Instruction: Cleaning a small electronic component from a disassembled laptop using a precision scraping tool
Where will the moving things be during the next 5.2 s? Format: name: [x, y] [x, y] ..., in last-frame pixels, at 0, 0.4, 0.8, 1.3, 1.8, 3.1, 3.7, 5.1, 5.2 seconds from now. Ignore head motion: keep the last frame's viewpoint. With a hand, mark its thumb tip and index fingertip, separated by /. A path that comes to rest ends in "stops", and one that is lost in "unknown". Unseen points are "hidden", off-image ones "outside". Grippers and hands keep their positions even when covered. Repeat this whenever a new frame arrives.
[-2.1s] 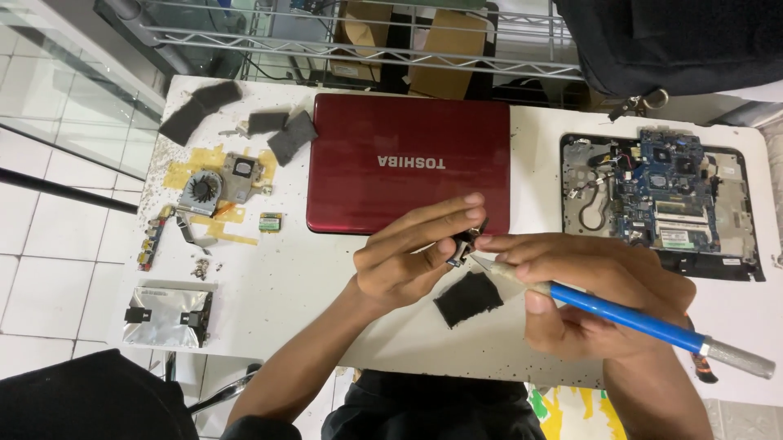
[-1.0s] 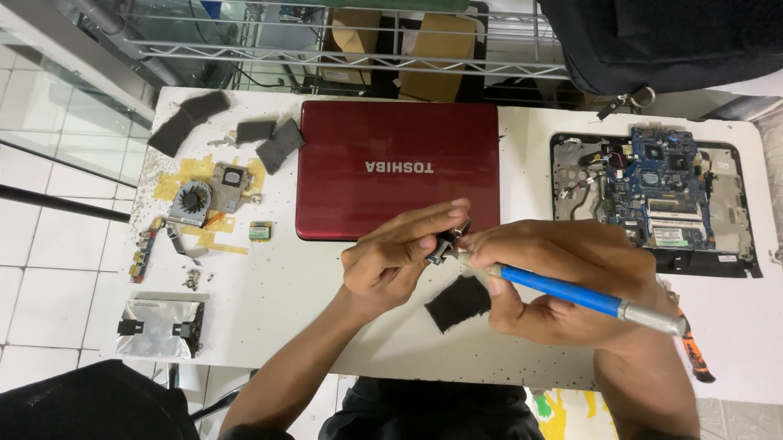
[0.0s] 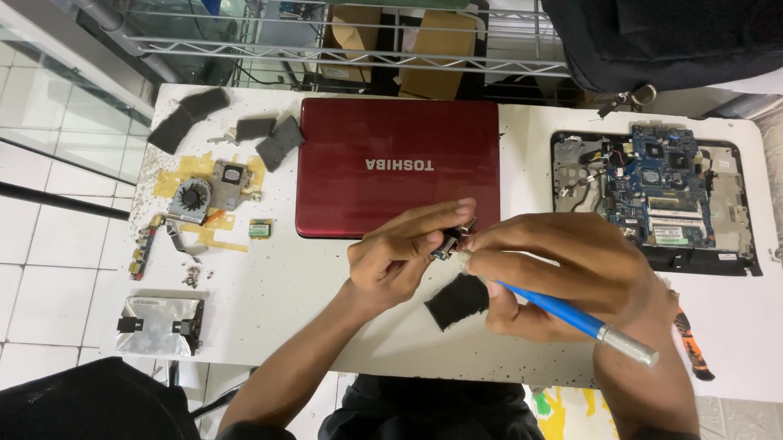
blue-handled precision knife: [557, 308] [572, 299] [572, 294] [587, 270] [576, 281] [562, 274] [583, 290] [555, 277] [555, 275]
left hand: [436, 246]/[432, 250] [432, 250]/[416, 259] [435, 254]/[421, 253] [447, 261]/[420, 253] [451, 265]/[424, 256] [455, 260]/[431, 247] [453, 257]/[429, 240] [453, 260]/[432, 244] [455, 260]/[434, 244]
right hand: [495, 280]/[482, 268] [499, 270]/[484, 262] [490, 274]/[479, 261] [505, 265]/[490, 246] [494, 270]/[483, 253] [485, 266]/[474, 249] [504, 270]/[484, 249] [482, 266]/[472, 250] [482, 264]/[473, 248]

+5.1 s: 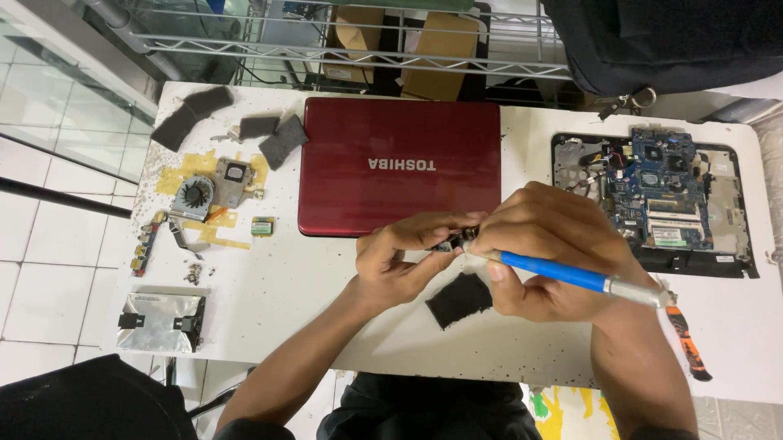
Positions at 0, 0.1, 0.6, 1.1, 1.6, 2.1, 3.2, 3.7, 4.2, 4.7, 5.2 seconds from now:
blue-handled precision knife: [560, 271] [560, 269] [561, 275] [576, 271] [566, 274] [583, 282] [584, 285] [578, 285] [599, 270] [588, 266] [583, 268]
left hand: [458, 257]/[438, 240] [459, 257]/[440, 240] [460, 257]/[439, 240] [462, 251]/[438, 238] [460, 252]/[435, 236] [459, 251]/[431, 238] [457, 257]/[434, 249] [459, 254]/[429, 241] [450, 252]/[446, 225] [453, 252]/[462, 219] [453, 252]/[462, 219]
right hand: [488, 260]/[478, 245] [488, 259]/[479, 243] [487, 261]/[478, 246] [498, 249]/[487, 234] [488, 253]/[478, 240] [498, 258]/[489, 246] [502, 262]/[489, 250] [496, 255]/[485, 249] [515, 257]/[500, 238] [509, 253]/[495, 236] [507, 251]/[493, 238]

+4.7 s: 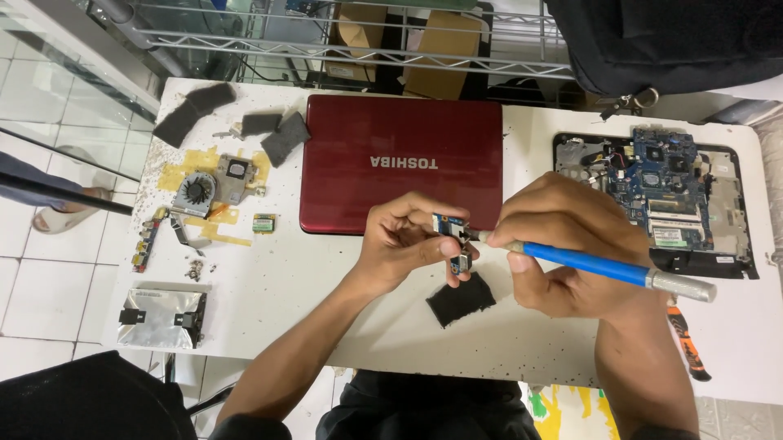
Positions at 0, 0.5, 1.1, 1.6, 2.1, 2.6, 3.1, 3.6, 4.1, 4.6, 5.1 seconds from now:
blue-handled precision knife: [591, 263] [587, 265] [597, 252] [581, 253] [585, 251] [565, 251] [588, 243] [585, 259] [566, 265] [564, 269] [624, 274]
left hand: [455, 250]/[465, 217] [456, 250]/[465, 217] [449, 245]/[448, 224] [453, 248]/[437, 228] [453, 246]/[441, 229] [457, 248]/[435, 230] [453, 248]/[429, 227] [457, 255]/[430, 237] [464, 254]/[431, 239] [465, 252]/[431, 237] [460, 245]/[421, 240]
right hand: [513, 250]/[498, 233] [510, 248]/[496, 235] [511, 243]/[501, 224] [500, 240]/[491, 222] [498, 243]/[494, 219] [488, 240]/[482, 224] [502, 230]/[499, 210] [506, 248]/[499, 230] [496, 260]/[485, 238] [502, 255]/[487, 241] [532, 244]/[523, 234]

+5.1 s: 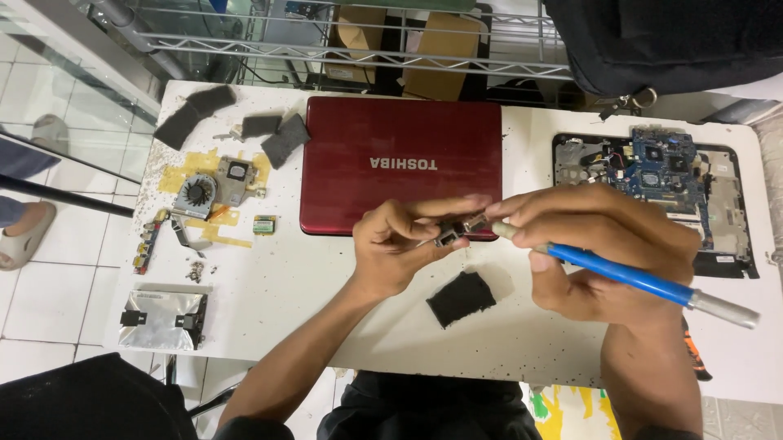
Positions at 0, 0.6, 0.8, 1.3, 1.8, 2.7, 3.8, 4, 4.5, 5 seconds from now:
small circuit board with ports: [461, 229] [456, 251] [457, 255] [453, 250] [455, 246] [459, 244] [461, 243] [464, 239] [462, 240] [467, 233]
blue-handled precision knife: [621, 274] hidden hidden [528, 308] [541, 295] hidden [558, 289] [554, 292] [540, 285] [559, 284]
left hand: [458, 245]/[420, 240] [444, 260]/[416, 241] [443, 251]/[422, 247] [451, 254]/[432, 246] [445, 253]/[432, 240] [450, 242]/[424, 237] [449, 249]/[436, 243] [447, 249]/[438, 244] [453, 249]/[443, 249] [450, 246]/[440, 242]
right hand: [530, 244]/[521, 234] [508, 294]/[496, 279] [499, 299]/[480, 289] [487, 279]/[474, 275] [489, 271]/[472, 263] [501, 276]/[489, 260] [498, 279]/[487, 271] [496, 270]/[488, 263] [490, 260]/[478, 261] [498, 258]/[489, 256]

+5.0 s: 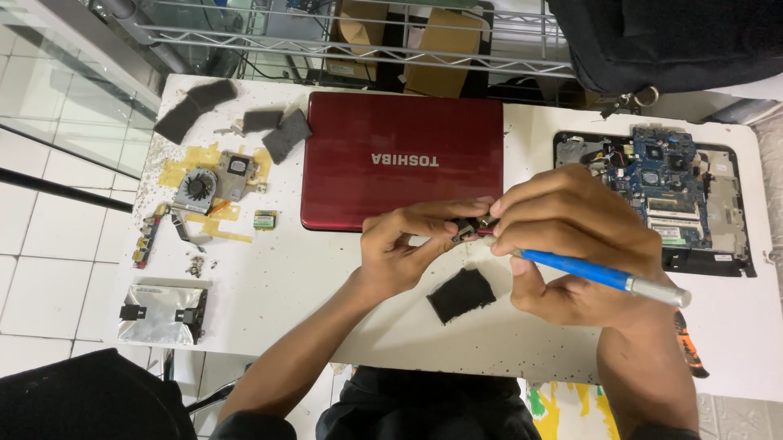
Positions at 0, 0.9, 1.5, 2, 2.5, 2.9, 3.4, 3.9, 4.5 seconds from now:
small circuit board with ports: [473, 227] [473, 225] [469, 206] [465, 200] [477, 217] [466, 203] [469, 219] [461, 195] [432, 171]
blue-handled precision knife: [581, 269] [563, 269] [573, 220] [532, 272] [522, 226] [514, 218] stops
wide black sanding pad: [461, 295] [461, 295] [461, 295] [461, 295] [461, 295] [458, 293] [511, 227] [481, 270] [468, 281]
left hand: [456, 240]/[446, 236] [462, 239]/[451, 225] [455, 225]/[437, 216] [461, 216]/[444, 205] [472, 231]/[457, 222] [463, 219]/[445, 208] [472, 226]/[462, 213] [459, 206]/[449, 197] [404, 161]/[392, 155]
right hand: [507, 251]/[497, 250] [496, 249]/[490, 242] [561, 254]/[573, 282] [537, 281]/[549, 294] [516, 236]/[540, 233] [463, 300]/[458, 292] [490, 224]/[489, 215] [473, 290]/[471, 276] [246, 146]/[263, 144]

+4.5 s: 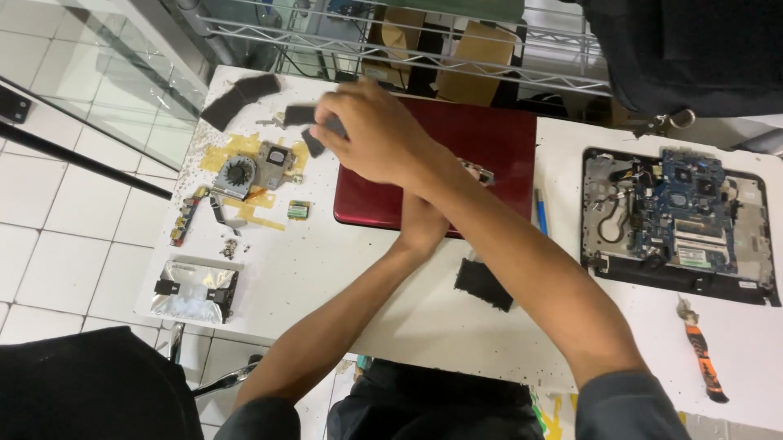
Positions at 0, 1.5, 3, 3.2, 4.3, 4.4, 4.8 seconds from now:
small circuit board with ports: [477, 174] [532, 198] [521, 218] stops
small dark sanding pad: [301, 115] [574, 195] [569, 220] [560, 222] [571, 218] [569, 217] [562, 220]
left hand: [452, 162]/[439, 156] [531, 206]/[524, 195] [537, 227]/[534, 208] [532, 221]/[532, 203] stops
right hand: [308, 134]/[322, 135] [554, 194]/[553, 183] [547, 217]/[545, 206] [537, 222]/[540, 204] [552, 218]/[545, 204] [550, 222]/[552, 207] [541, 216]/[538, 209]

